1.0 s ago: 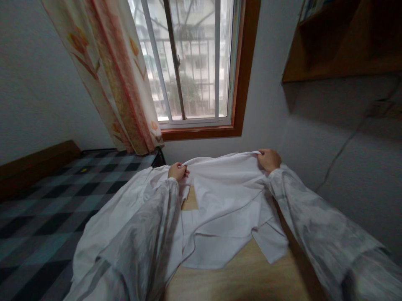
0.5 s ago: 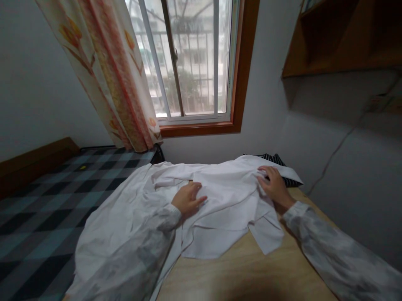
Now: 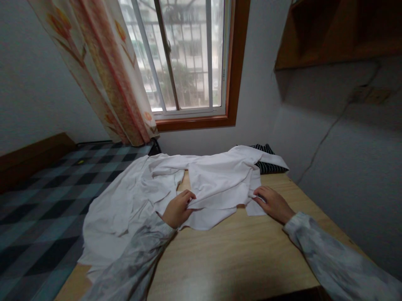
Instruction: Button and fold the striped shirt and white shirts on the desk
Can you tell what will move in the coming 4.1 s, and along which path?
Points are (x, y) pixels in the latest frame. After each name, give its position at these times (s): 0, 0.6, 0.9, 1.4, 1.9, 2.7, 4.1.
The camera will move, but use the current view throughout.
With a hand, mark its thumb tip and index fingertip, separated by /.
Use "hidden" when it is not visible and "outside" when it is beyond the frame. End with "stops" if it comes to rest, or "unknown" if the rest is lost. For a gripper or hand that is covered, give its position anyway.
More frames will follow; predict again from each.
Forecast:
white shirt: (220, 181) (225, 187) (227, 190) (229, 190) (232, 197) (231, 186) (231, 193)
left hand: (194, 207)/(196, 202) (184, 217)/(190, 207) (190, 218)/(190, 212) (185, 210)/(186, 203) (195, 235)/(190, 239) (200, 193)/(198, 194) (241, 235)/(235, 230)
right hand: (254, 197)/(253, 198) (291, 204)/(291, 205) (280, 212)/(277, 202) (298, 206)/(297, 191) (303, 222)/(293, 213) (270, 194)/(268, 193) (261, 238)/(252, 234)

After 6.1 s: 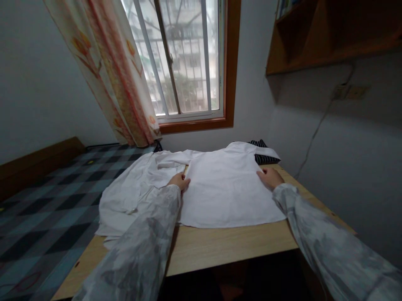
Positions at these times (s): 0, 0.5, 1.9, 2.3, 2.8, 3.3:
white shirt: (225, 186) (227, 190) (227, 191) (225, 197) stops
left hand: (189, 180)/(186, 181) (193, 181)/(186, 184) (212, 169)/(210, 162) (193, 174)/(190, 166) (188, 174)/(187, 168) (182, 175)/(185, 172)
right hand: (258, 171)/(259, 175) (259, 174)/(264, 178) (257, 171)/(260, 168) (245, 168)/(249, 170) (233, 187)/(237, 184) (249, 178)/(247, 179)

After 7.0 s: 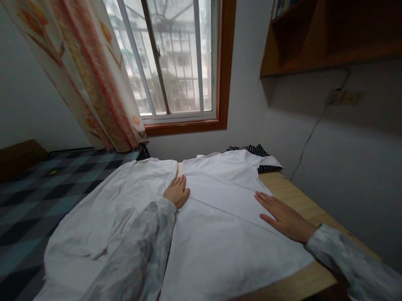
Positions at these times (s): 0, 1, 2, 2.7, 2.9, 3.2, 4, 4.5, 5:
left hand: (186, 188)/(186, 178) (208, 194)/(204, 182) (209, 195)/(204, 182) (209, 195)/(204, 182) (209, 195)/(204, 182) (209, 195)/(204, 182) (207, 191)/(205, 185) (210, 189)/(208, 187) (224, 206)/(224, 199)
right hand: (261, 216)/(253, 197) (274, 155)/(274, 157) (254, 160)/(258, 158) (242, 174)/(241, 168) (246, 173)/(246, 166) (261, 171)/(261, 162) (236, 193)/(235, 192) (254, 190)/(251, 180) (235, 202)/(230, 197)

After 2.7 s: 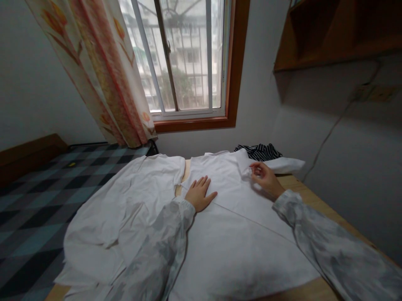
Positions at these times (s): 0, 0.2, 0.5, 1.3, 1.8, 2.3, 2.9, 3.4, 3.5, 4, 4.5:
left hand: (216, 193)/(211, 180) (216, 193)/(211, 180) (216, 193)/(212, 180) (214, 189)/(212, 183) (218, 187)/(216, 185) (232, 206)/(232, 198) (223, 200)/(223, 204) (195, 207)/(195, 191) (201, 218)/(202, 194) (206, 205)/(199, 202) (203, 202)/(193, 202)
right hand: (251, 174)/(251, 167) (256, 173)/(256, 166) (272, 172)/(272, 162) (245, 193)/(243, 192) (264, 191)/(261, 181) (244, 202)/(239, 197) (263, 185)/(256, 176) (258, 177)/(256, 177) (260, 176)/(258, 174) (270, 171)/(267, 168) (272, 171)/(269, 169)

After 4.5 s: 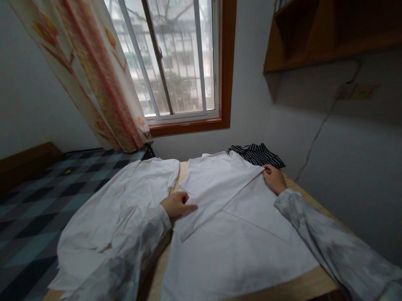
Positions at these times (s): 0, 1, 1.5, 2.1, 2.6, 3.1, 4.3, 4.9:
white shirt: (226, 216) (213, 214) (211, 210) (225, 203) (229, 197) (229, 196) (224, 197) (215, 203)
left hand: (196, 203)/(186, 203) (181, 178)/(175, 179) (179, 175)/(178, 176) (228, 154)/(222, 160) (230, 149)/(227, 153) (229, 148)/(227, 153) (212, 146)/(211, 149) (186, 163)/(184, 164)
right hand: (263, 170)/(260, 168) (231, 165)/(235, 165) (234, 158)/(234, 160) (241, 172)/(242, 168) (245, 166)/(243, 167) (245, 171)/(245, 162) (248, 163)/(249, 170) (242, 162)/(247, 167)

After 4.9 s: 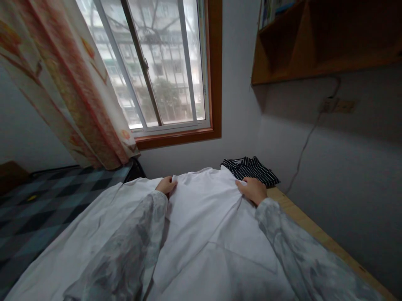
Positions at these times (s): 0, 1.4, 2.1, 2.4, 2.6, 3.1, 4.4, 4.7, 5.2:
white shirt: (210, 230) (206, 241) (204, 243) (207, 242) (208, 244) (208, 243) (220, 247) (219, 247) (214, 232)
left hand: (177, 183)/(175, 184) (186, 214)/(186, 198) (166, 214)/(161, 214) (165, 219)/(160, 215) (163, 223)/(161, 215) (166, 211)/(160, 216) (195, 225)/(193, 217) (191, 224)/(180, 230) (182, 213)/(177, 219)
right hand: (237, 181)/(242, 186) (215, 203)/(216, 190) (212, 228)/(209, 209) (175, 278)/(169, 243) (167, 296)/(158, 256) (170, 290)/(158, 264) (206, 216)/(209, 208) (207, 219)/(207, 211) (216, 224)/(214, 206)

